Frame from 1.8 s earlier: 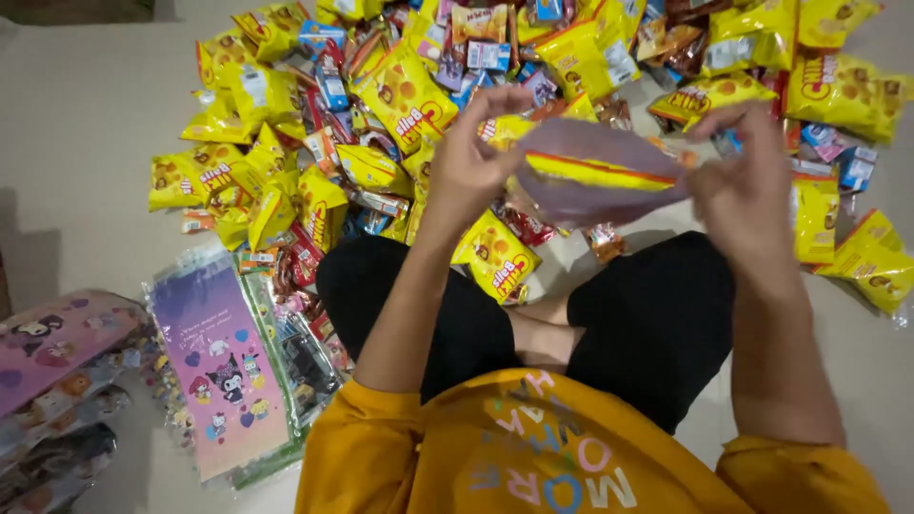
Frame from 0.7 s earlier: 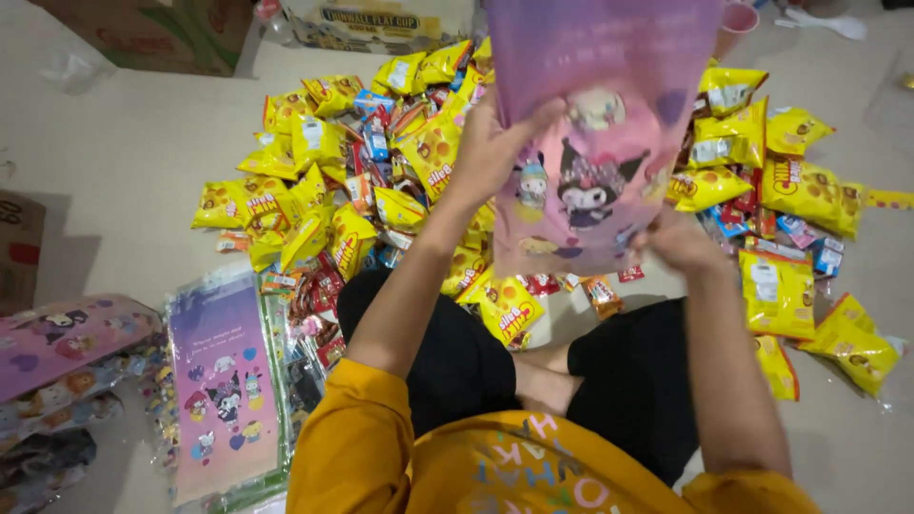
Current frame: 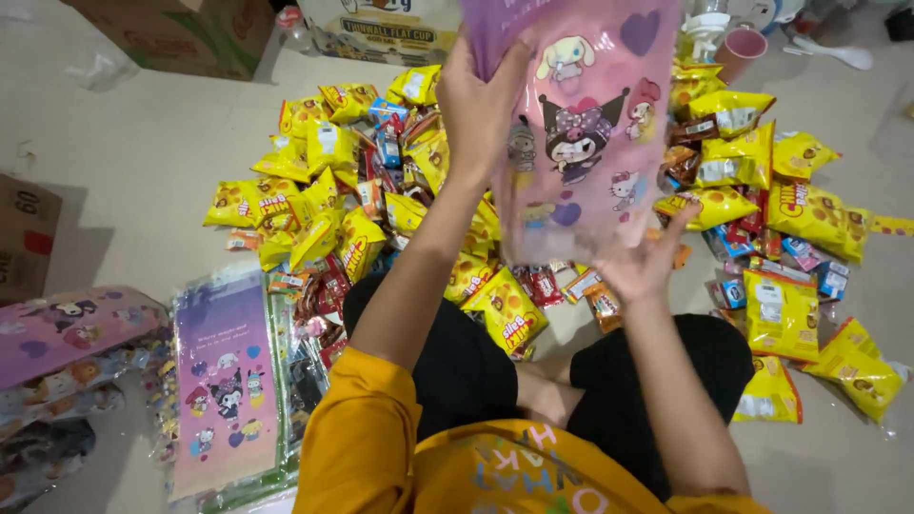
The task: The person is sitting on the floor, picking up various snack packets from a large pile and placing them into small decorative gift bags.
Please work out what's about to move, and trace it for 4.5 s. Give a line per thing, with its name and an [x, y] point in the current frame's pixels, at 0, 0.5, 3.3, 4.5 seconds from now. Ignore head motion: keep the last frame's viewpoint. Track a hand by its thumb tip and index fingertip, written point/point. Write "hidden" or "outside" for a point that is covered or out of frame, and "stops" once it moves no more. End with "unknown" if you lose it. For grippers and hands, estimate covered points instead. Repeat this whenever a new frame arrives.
pink and purple cartoon gift bag: [586, 121] [614, 122] [42, 338] [42, 338]
pink and purple cartoon gift bag: [226, 385] [226, 385] [199, 383] [419, 266]
left hand: [530, 42]/[517, 40] outside/[518, 3] [175, 416]/[179, 407] [383, 332]/[392, 325]
right hand: [701, 209]/[643, 170] [644, 229]/[611, 177] [570, 304]/[556, 300] [451, 261]/[477, 222]

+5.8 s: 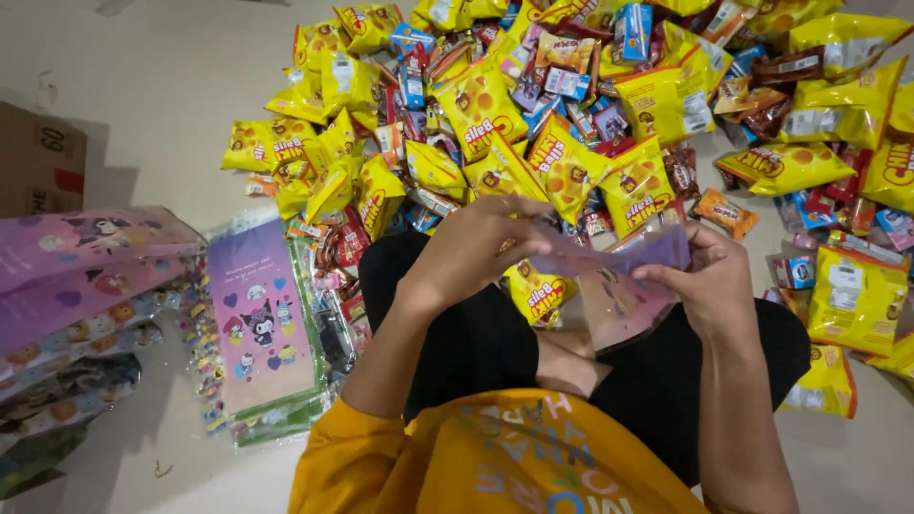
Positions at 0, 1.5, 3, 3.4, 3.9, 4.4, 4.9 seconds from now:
pink and purple cartoon gift bag: [621, 278] [618, 250] [641, 242] [646, 239] [619, 243] [632, 230] [643, 234]
small blue and pink milk carton: [795, 271] [795, 271] hidden [796, 244] [659, 236] [593, 270] [646, 265]
left hand: [545, 245]/[549, 250] [548, 310]/[560, 301] [591, 273]/[615, 238] [594, 272]/[621, 238] [573, 280]/[598, 246] [557, 275]/[605, 237] [579, 267]/[607, 237]
right hand: [634, 272]/[660, 250] [579, 267]/[569, 254] [777, 265]/[788, 254] [761, 250]/[808, 247] [682, 233]/[662, 214] [597, 287]/[599, 256] [852, 279]/[880, 263]

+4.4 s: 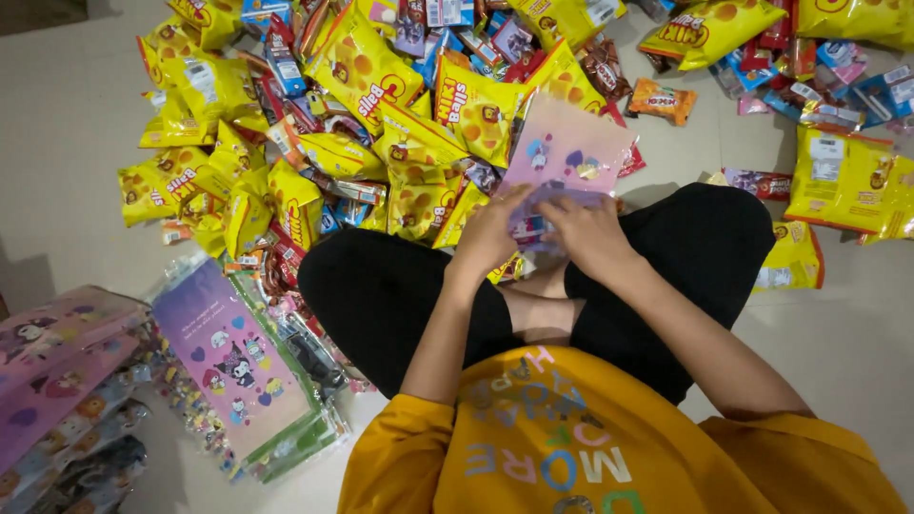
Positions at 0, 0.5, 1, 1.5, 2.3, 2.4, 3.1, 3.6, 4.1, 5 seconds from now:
pink and purple cartoon gift bag: [561, 171] [574, 172] [580, 172] [580, 176] [567, 173] [567, 172] [561, 174] [554, 175] [552, 175] [555, 164]
small blue and pink milk carton: [534, 226] [587, 211] [604, 204] [598, 209] [570, 212] [563, 215] [541, 237] [527, 241] [526, 239] [527, 232]
red Good Time and purple snack packets: [757, 184] [757, 184] [757, 184] [730, 178] [691, 168] [684, 167] [621, 133] [588, 156] [584, 157] [547, 230]
yellow Chiki Balls bag: [838, 178] [838, 178] [817, 154] [715, 124] [683, 118] stops
yellow Chiki Balls bag: [897, 197] [897, 197] [913, 174] [803, 151] [785, 170] stops
left hand: [500, 242]/[537, 187] [518, 229]/[539, 186] [527, 226]/[549, 206] [524, 236]/[552, 205] [513, 230]/[532, 200] [505, 232]/[529, 195] [508, 226]/[528, 192] [512, 228]/[523, 193] [508, 227]/[522, 191] [511, 222]/[526, 184]
right hand: [546, 238]/[539, 205] [800, 148]/[825, 123] [803, 212]/[851, 167] [718, 193]/[733, 155] [683, 174]/[677, 152] [700, 170]/[707, 157] [630, 115]/[635, 126] [622, 135]/[601, 132] [587, 158]/[590, 137] [555, 213]/[543, 218]

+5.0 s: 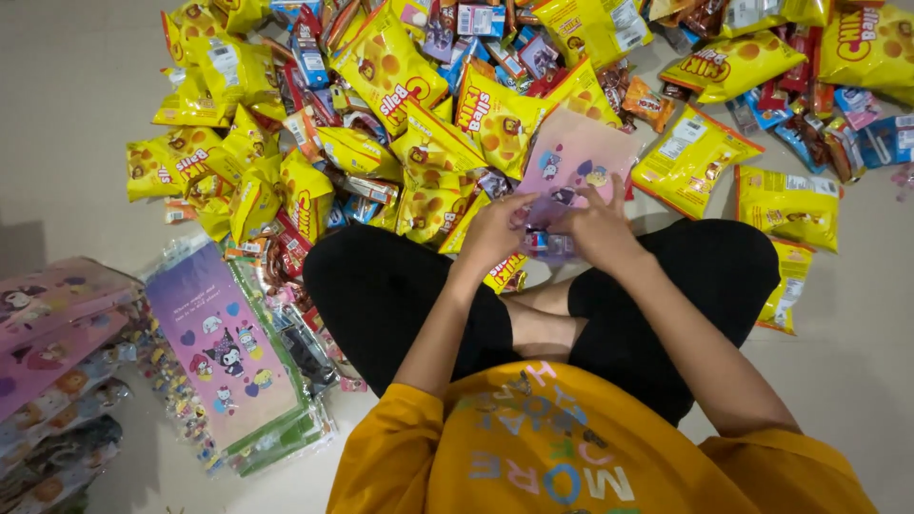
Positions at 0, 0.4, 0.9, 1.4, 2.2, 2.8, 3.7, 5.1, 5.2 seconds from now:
small blue and pink milk carton: [543, 243] [555, 236] [559, 227] [548, 242] hidden hidden hidden hidden hidden
red Good Time and purple snack packets: [557, 243] [551, 244] [565, 213] hidden hidden hidden hidden hidden hidden
small orange snack packet: [646, 103] [646, 103] [641, 108] [558, 229] [555, 216] [556, 205] [549, 219] hidden hidden
orange and brown snack packet: hidden hidden hidden hidden hidden hidden [656, 119] [562, 221] [561, 221]
right hand: [566, 228]/[552, 231] [645, 134]/[640, 122] [641, 126]/[664, 122] [571, 239]/[569, 221] [590, 150]/[587, 142] [610, 71]/[632, 63] [661, 122]/[643, 145] [621, 157]/[622, 145] [676, 139]/[697, 113]

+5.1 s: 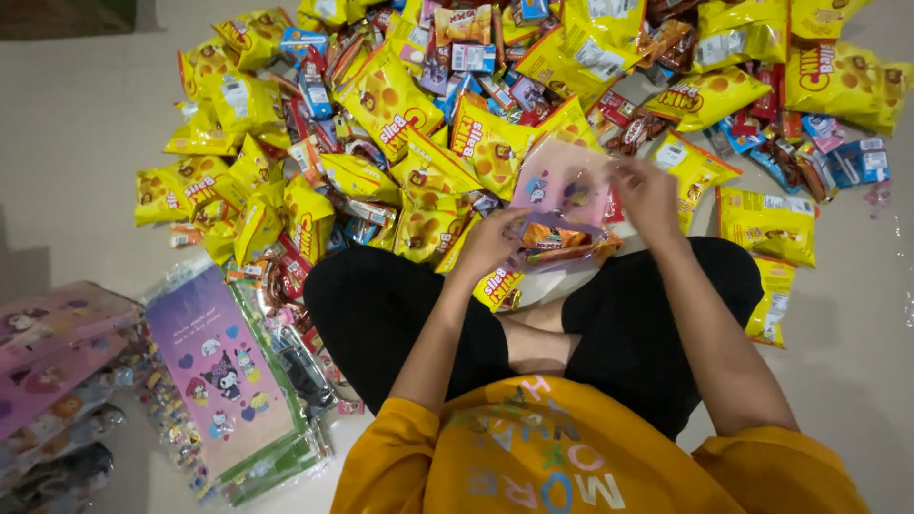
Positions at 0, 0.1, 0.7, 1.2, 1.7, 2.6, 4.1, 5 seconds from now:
pink and purple cartoon gift bag: [561, 200] [564, 198] [566, 198] [548, 210] [560, 195] [561, 187] [574, 179] [566, 190]
yellow Chiki Balls bag: [693, 174] [693, 174] [677, 179] [617, 166] [578, 228] [555, 229] [562, 222] [561, 223]
small pink and brown wrapped candies: hidden hidden hidden [700, 169] [700, 169] hidden hidden [649, 158]
left hand: [520, 247]/[536, 211] [520, 246]/[535, 211] [515, 242]/[533, 210] [516, 247]/[531, 213] [521, 250]/[533, 218] [511, 241]/[511, 235] [521, 235]/[524, 227] [515, 235]/[517, 226]
right hand: [607, 177]/[608, 167] [658, 161]/[676, 137] [671, 186]/[694, 181] [611, 204]/[625, 168] [608, 240]/[596, 209] [671, 174]/[677, 156] [651, 151]/[650, 136] [666, 162]/[648, 128]

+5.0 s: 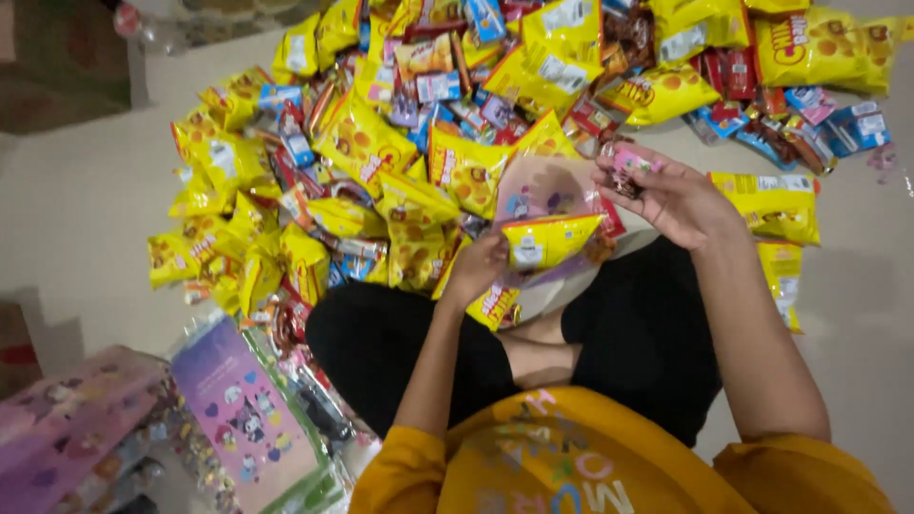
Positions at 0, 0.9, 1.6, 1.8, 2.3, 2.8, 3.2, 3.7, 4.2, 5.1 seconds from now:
pink and purple cartoon gift bag: [550, 207] [540, 206] [539, 207] [540, 206] [539, 205] [539, 204] [534, 216] [528, 241] [542, 232] [551, 206]
yellow Chiki Balls bag: [550, 240] [554, 239] [549, 241] [550, 240] [545, 243] [552, 239] [550, 253] [530, 232] [531, 249] hidden
small pink and brown wrapped candies: [626, 167] [543, 249] [536, 250] [535, 253] [537, 249] hidden hidden hidden hidden hidden
left hand: [505, 259]/[507, 248] [521, 286]/[520, 237] [519, 285]/[518, 238] [518, 285]/[518, 238] [518, 289]/[516, 241] [513, 281]/[516, 237] [502, 274]/[513, 248] [455, 257]/[478, 210] [432, 230]/[475, 186] [506, 267]/[480, 152]
right hand: [635, 176]/[613, 143] [532, 265]/[524, 244] [540, 252]/[530, 244] [542, 254]/[538, 246] [545, 248]/[546, 238] [520, 285]/[519, 280] [584, 262]/[577, 262] [682, 228]/[617, 225] [696, 195]/[662, 175] [654, 146]/[657, 145]

